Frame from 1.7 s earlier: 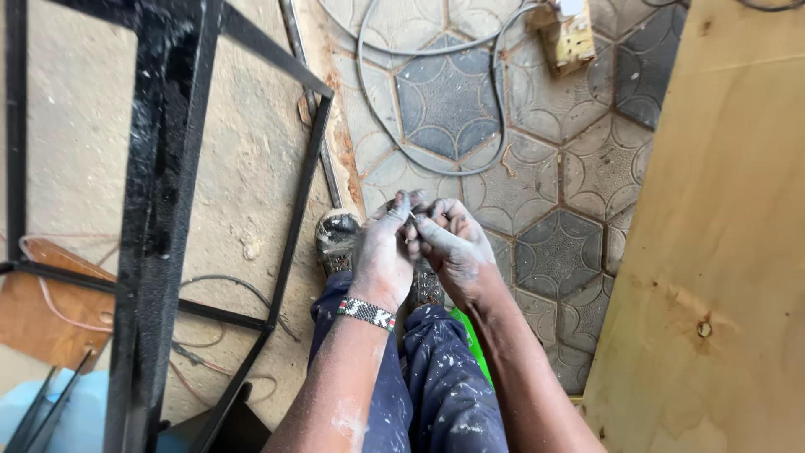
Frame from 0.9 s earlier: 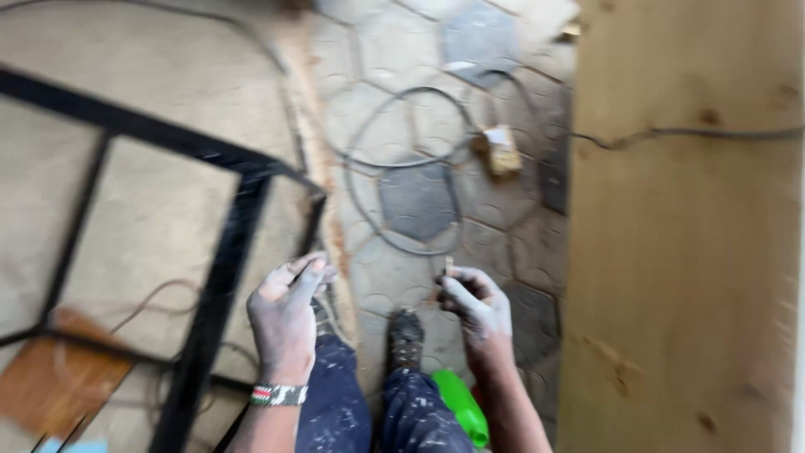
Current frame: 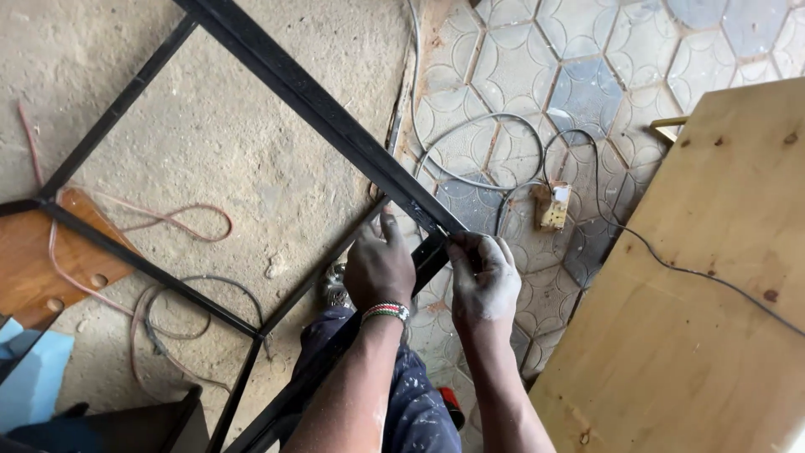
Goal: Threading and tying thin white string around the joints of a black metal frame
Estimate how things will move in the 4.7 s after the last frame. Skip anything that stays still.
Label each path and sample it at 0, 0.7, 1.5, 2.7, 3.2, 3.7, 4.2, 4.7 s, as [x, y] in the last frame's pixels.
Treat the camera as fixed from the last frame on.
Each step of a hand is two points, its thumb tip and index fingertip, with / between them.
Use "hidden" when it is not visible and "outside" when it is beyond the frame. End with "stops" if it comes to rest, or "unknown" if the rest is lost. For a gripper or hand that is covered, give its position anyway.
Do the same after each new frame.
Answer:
small thin wooden stick: [448, 234] [432, 202] [442, 214] [435, 202] [423, 188] [430, 196] [421, 182] [427, 193]
left hand: [387, 212]/[386, 237] [393, 202]/[398, 223] [398, 204]/[399, 197] [396, 206]/[392, 189] [403, 211]/[394, 181] [394, 201]/[388, 180] [392, 201]/[388, 186] [396, 203]/[392, 189]
right hand: [450, 248]/[458, 240] [432, 213]/[435, 214] [443, 232]/[451, 223] [436, 221]/[441, 213] [422, 202]/[423, 201] [430, 213]/[432, 209] [423, 197]/[425, 194] [437, 210]/[438, 198]

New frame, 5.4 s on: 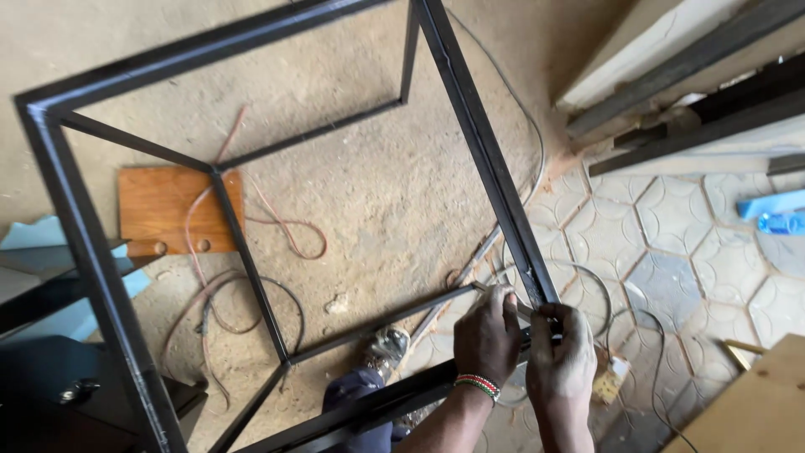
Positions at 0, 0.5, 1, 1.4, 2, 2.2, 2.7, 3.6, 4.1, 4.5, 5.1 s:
small thin wooden stick: hidden hidden hidden [492, 212] [493, 170] [493, 153] [467, 19] [425, 198] [568, 263] [674, 303] [711, 338]
left hand: [512, 299]/[511, 293] [494, 265]/[496, 279] [434, 238]/[435, 226] [408, 202]/[411, 186] [588, 180]/[578, 165] [626, 232]/[611, 226] [407, 248]/[422, 204] [560, 207]/[585, 186] [721, 263]/[716, 232] [786, 308]/[759, 282] [733, 288]/[698, 271]
right hand: [539, 322]/[542, 314] [539, 316]/[534, 301] [491, 227]/[486, 225] [499, 227]/[485, 228] [552, 148]/[569, 160] [469, 127]/[466, 150] [480, 6]/[469, 21] [447, 191]/[435, 202] [588, 260]/[565, 260] [673, 296]/[656, 304] [712, 335]/[699, 333]

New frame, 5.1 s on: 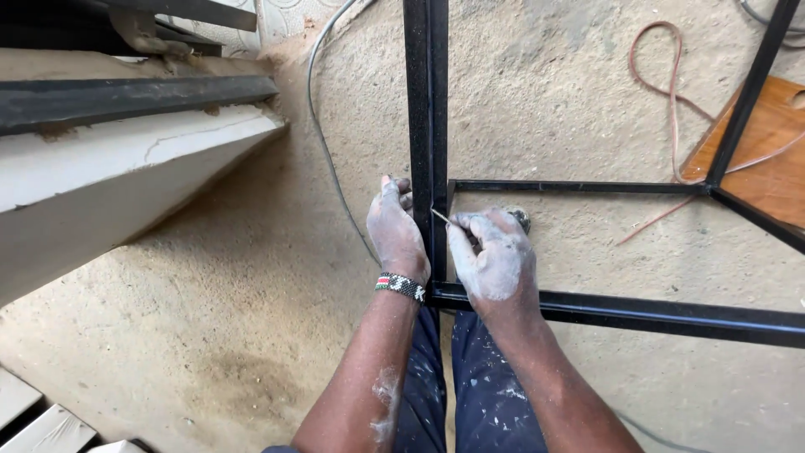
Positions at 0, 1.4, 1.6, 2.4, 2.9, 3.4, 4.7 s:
small thin wooden stick: [441, 216] [465, 227] [468, 227] [434, 218] [431, 216] [462, 218] [522, 200]
left hand: [388, 179]/[409, 183] [438, 222]/[430, 214] [428, 224]/[424, 227] [402, 221]/[396, 205] [425, 230]/[413, 215] [433, 228]/[425, 227] [427, 219]/[423, 224]
right hand: [447, 229]/[451, 221] [472, 240]/[477, 237] [476, 241]/[481, 239] [444, 226]/[445, 221] [441, 221]/[438, 216] [474, 229]/[473, 224] [505, 216]/[499, 219]

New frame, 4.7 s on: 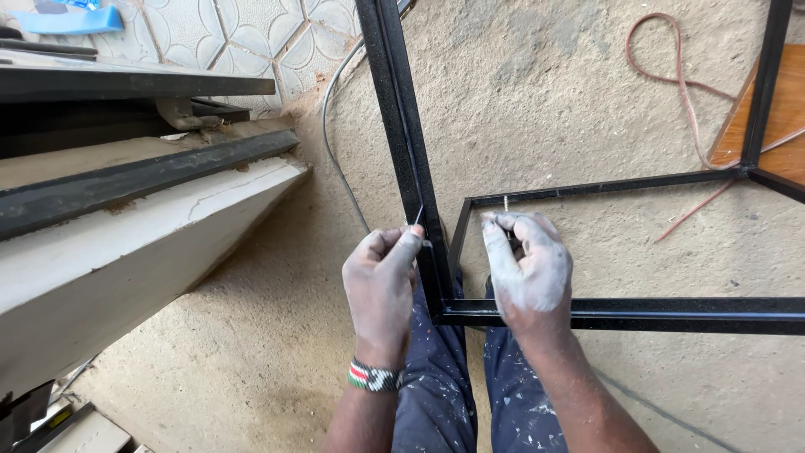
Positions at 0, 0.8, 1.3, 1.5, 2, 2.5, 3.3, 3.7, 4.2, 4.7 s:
small thin wooden stick: [506, 205] [459, 247] [521, 181] [514, 187] [494, 204] [598, 173] [620, 176] [632, 172] [647, 165] [665, 158]
thin white string: [419, 218] [431, 233] [418, 207] [446, 230] [460, 208] [462, 221] [536, 183] [579, 181] [503, 165] [565, 166]
left hand: [417, 234]/[416, 239] [409, 202]/[413, 223] [420, 239]/[418, 250] [466, 289]/[462, 285] [418, 201]/[420, 218] [464, 224]/[464, 230] [441, 166]/[452, 195] [464, 155]/[470, 161] [558, 268]/[554, 257] [444, 100]/[464, 116]
right hand: [491, 222]/[488, 226] [447, 284]/[448, 280] [496, 194]/[498, 191] [453, 198]/[467, 232] [478, 237]/[475, 231] [559, 190]/[567, 187] [598, 226]/[604, 218] [694, 229]/[703, 204] [499, 171]/[497, 164] [633, 227]/[644, 196]

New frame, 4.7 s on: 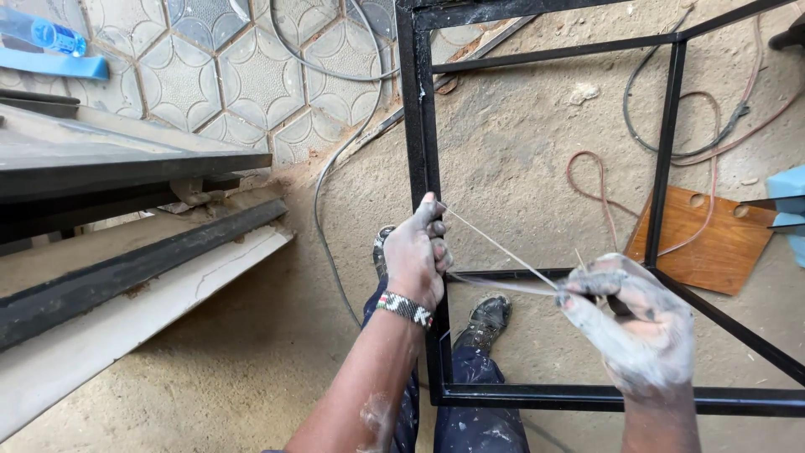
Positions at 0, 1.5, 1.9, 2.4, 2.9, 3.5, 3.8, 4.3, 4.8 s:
small thin wooden stick: [582, 263] [702, 231] [683, 207] [659, 175] [632, 141] hidden hidden hidden hidden
thin white string: [516, 259] [570, 228] [450, 175] [486, 238] [472, 234] [512, 281] [505, 272] [443, 285] [458, 281]
left hand: [425, 197]/[440, 211] [432, 160]/[434, 167] [488, 190]/[483, 210] [534, 281]/[529, 271] [499, 270]/[494, 264] [558, 363]/[556, 352] [515, 344]/[519, 323] [497, 367]/[490, 364] [413, 207]/[416, 192]
right hand: [564, 311]/[569, 289] [699, 289]/[704, 273] [739, 200]/[727, 193] [515, 148]/[518, 151] [711, 101]/[698, 103] [491, 244]/[484, 248] [513, 227]/[507, 222] [531, 211]/[533, 211] [451, 226]/[456, 219]

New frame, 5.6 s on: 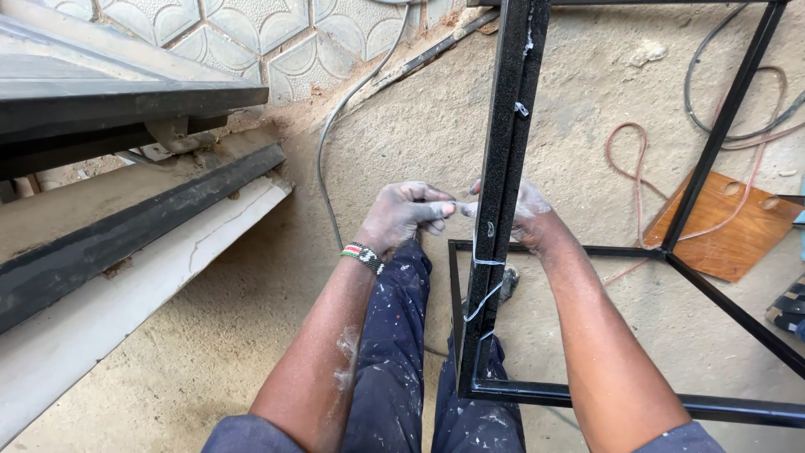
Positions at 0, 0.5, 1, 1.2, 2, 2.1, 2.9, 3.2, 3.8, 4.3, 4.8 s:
small thin wooden stick: hidden hidden [552, 228] [579, 253] hidden hidden [757, 301] [749, 319] [435, 299] [447, 250] hidden
thin white string: [484, 258] [465, 242] [489, 272] [535, 283] [481, 282] [489, 266] [624, 348] [632, 338] [403, 308] [429, 319] [454, 267]
left hand: [449, 210]/[448, 200] [349, 198]/[353, 190] [412, 242]/[460, 226] [489, 283]/[522, 256] [468, 229]/[471, 239] [450, 213]/[455, 215] [545, 342]/[539, 299] [612, 380]/[607, 310] [367, 285]/[399, 262] [422, 304]/[418, 281] [405, 234]/[422, 228]
right hand: [479, 204]/[475, 187] [546, 189]/[546, 180] [517, 259]/[521, 240] [521, 287]/[549, 264] [531, 221]/[531, 219] [584, 214]/[582, 218] [754, 329]/[756, 317] [718, 360]/[739, 347] [428, 333]/[440, 336] [434, 315]/[446, 282] [564, 246]/[560, 235]

